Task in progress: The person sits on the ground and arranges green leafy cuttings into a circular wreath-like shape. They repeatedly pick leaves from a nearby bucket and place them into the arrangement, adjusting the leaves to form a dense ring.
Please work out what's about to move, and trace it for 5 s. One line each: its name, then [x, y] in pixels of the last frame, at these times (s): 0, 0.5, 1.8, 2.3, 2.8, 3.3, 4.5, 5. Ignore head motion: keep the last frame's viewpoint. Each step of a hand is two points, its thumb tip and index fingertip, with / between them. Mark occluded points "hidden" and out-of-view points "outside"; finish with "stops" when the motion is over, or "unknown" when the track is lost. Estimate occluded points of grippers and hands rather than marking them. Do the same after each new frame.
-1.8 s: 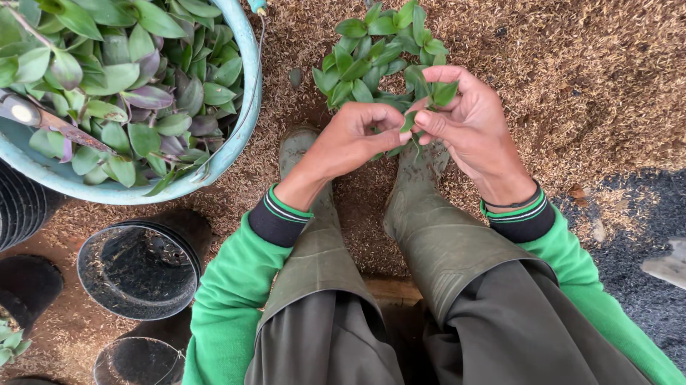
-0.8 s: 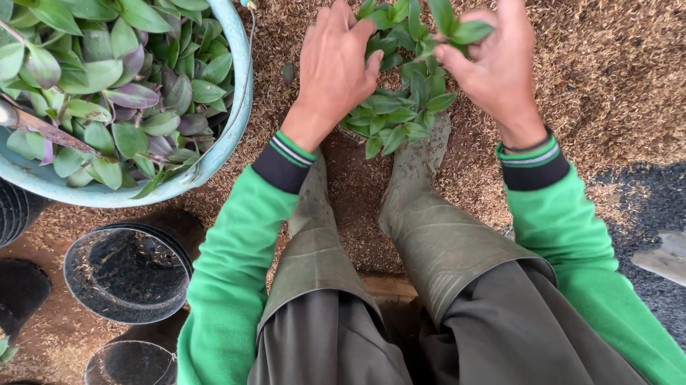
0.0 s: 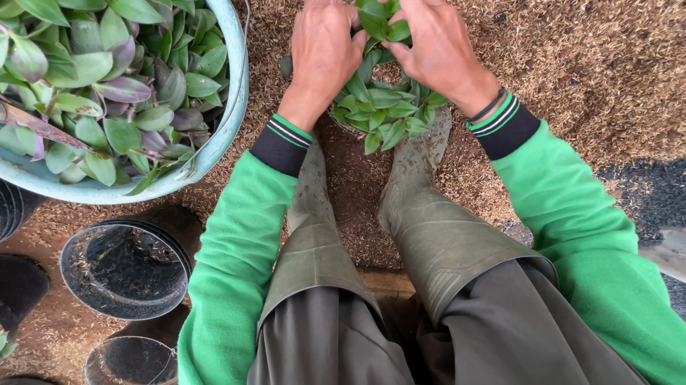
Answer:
green leafy cutting: hidden hidden hidden [360, 173] [404, 122] [426, 121] [481, 46] [450, 43]
left hand: [366, 34]/[353, 27] [360, 35]/[349, 29] [99, 29]/[89, 6] [329, 139]/[352, 143] [380, 136]/[390, 137] [404, 137]/[408, 140] [327, 99]/[317, 71] [400, 48]/[393, 42]
right hand: [390, 41]/[393, 8] [385, 50]/outside [446, 45]/[450, 17] [404, 135]/[374, 90] [416, 117]/[408, 84] [413, 132]/[421, 77] [466, 50]/[488, 20] [441, 45]/[454, 24]

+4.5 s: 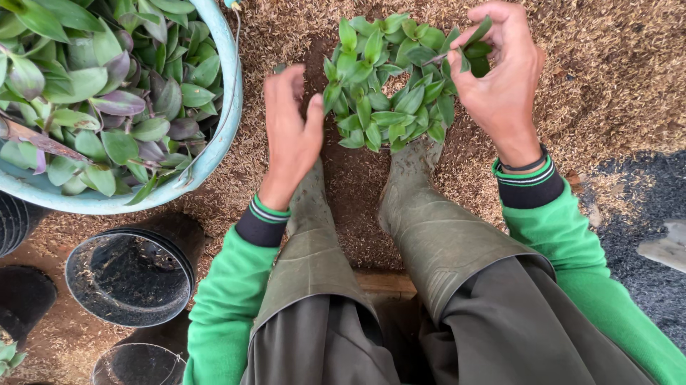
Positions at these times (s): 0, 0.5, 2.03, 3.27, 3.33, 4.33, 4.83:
green leafy cutting: [469, 47] [440, 45] [383, 45] hidden hidden hidden hidden
green leafy cutting: hidden hidden hidden hidden hidden [415, 120] [433, 124]
left hand: [321, 104]/[310, 77] [391, 52]/[384, 46] [367, 56]/[356, 54] unknown
right hand: [455, 52]/[475, 21] [431, 47]/[442, 27] [393, 51]/[398, 22] [432, 72]/[437, 52] [431, 71]/[437, 51] [410, 135]/[409, 81] [424, 127]/[441, 83]

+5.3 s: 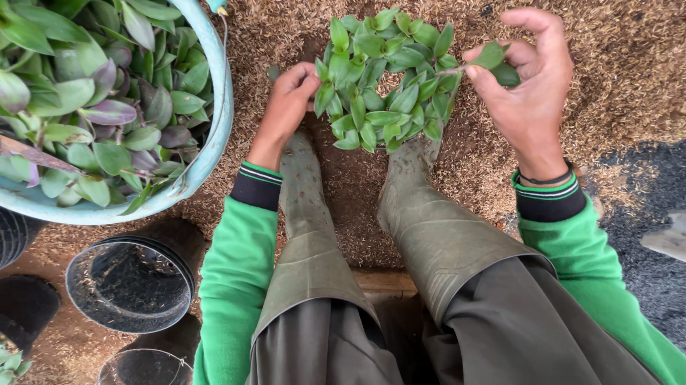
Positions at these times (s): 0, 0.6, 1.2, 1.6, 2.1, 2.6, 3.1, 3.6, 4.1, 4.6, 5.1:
pot of green leafy cuttings: [386, 80] [391, 96] [385, 108] [385, 108] [385, 108] [385, 108] [385, 99] [362, 89] stops
green leafy cutting: [489, 64] [478, 56] [399, 73] [376, 76] [375, 73] [378, 68] hidden hidden hidden hidden hidden
green leafy cutting: hidden hidden hidden hidden hidden hidden hidden hidden hidden [303, 128] [424, 121]
left hand: [316, 75]/[325, 80] [319, 127]/[313, 108] [369, 80]/[359, 79] [367, 74]/[362, 71] [362, 70]/[362, 66] [370, 75]/[361, 68] [323, 72]/[325, 89] [260, 155]/[246, 139] outside [294, 164]/[289, 141] [394, 135]/[390, 113]
right hand: [474, 69]/[510, 28] [462, 57]/[492, 7] [405, 79]/[397, 45] [396, 74]/[377, 56] [388, 77]/[380, 56] [388, 69]/[385, 37] [463, 81]/[438, 87] [469, 20]/[454, 13] [451, 35]/[441, 25] [356, 183]/[350, 94] [427, 122]/[435, 103]

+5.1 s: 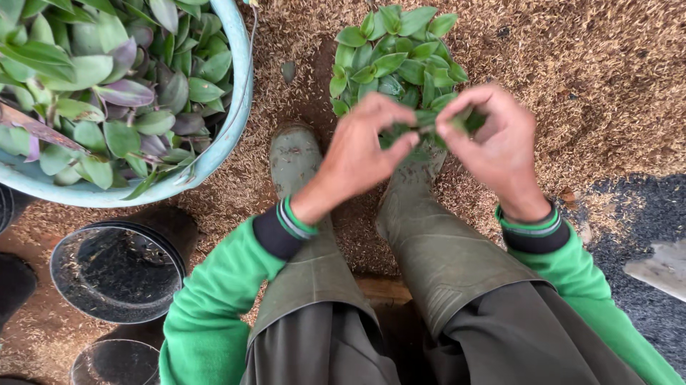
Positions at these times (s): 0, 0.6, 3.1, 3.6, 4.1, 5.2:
green leafy cutting: [439, 124] [415, 72] [385, 57] hidden hidden hidden
left hand: [409, 135]/[407, 113] [372, 66]/[362, 56] [378, 50]/[364, 42] [387, 69]/[378, 25] [376, 56]/[363, 17] outside
right hand: [442, 125]/[453, 107] [409, 73]/[408, 55] [396, 60]/[401, 50] unknown

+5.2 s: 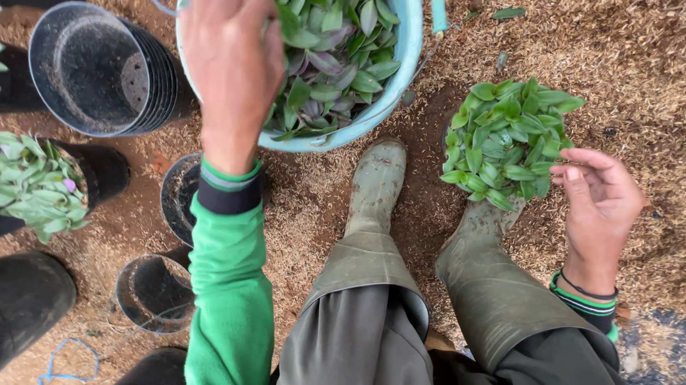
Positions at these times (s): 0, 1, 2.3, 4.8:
pot of green leafy cuttings: [508, 139] [508, 139] [508, 139] [528, 155]
left hand: [265, 24]/[263, 14] [520, 165]/[522, 153] [514, 151]/[525, 153] [488, 88]/[486, 88]
right hand: [569, 167]/[573, 156] [606, 161]/[622, 159] [599, 159]/[627, 158] [609, 172]/[578, 163]

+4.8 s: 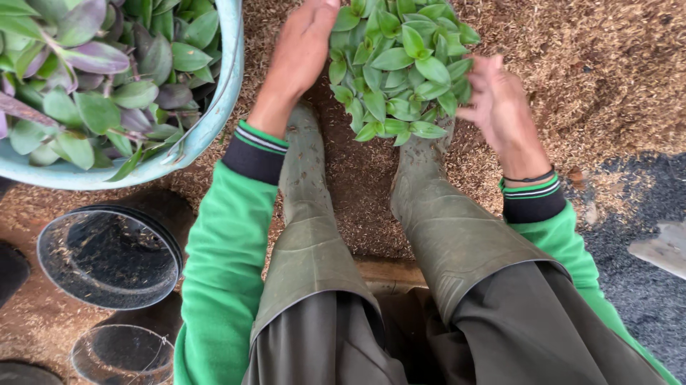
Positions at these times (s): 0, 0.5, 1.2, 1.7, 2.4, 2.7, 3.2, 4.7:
pot of green leafy cuttings: [401, 66] [387, 39] stops
small green leafy sprig: hidden hidden [248, 137] [258, 116] [370, 136] [438, 72] [451, 99] outside
left hand: outside [258, 117]/[250, 100] [274, 169]/[275, 168] [252, 141]/[223, 115] [364, 138]/[360, 142] [407, 130]/[407, 128] [416, 133]/[413, 133] [374, 57]/[371, 43]
right hand: [502, 44]/[474, 43] outside [390, 137]/[381, 109] [410, 144]/[399, 127] [368, 172]/[361, 104] [415, 99]/[423, 52] [428, 120]/[433, 106] [413, 14]/outside

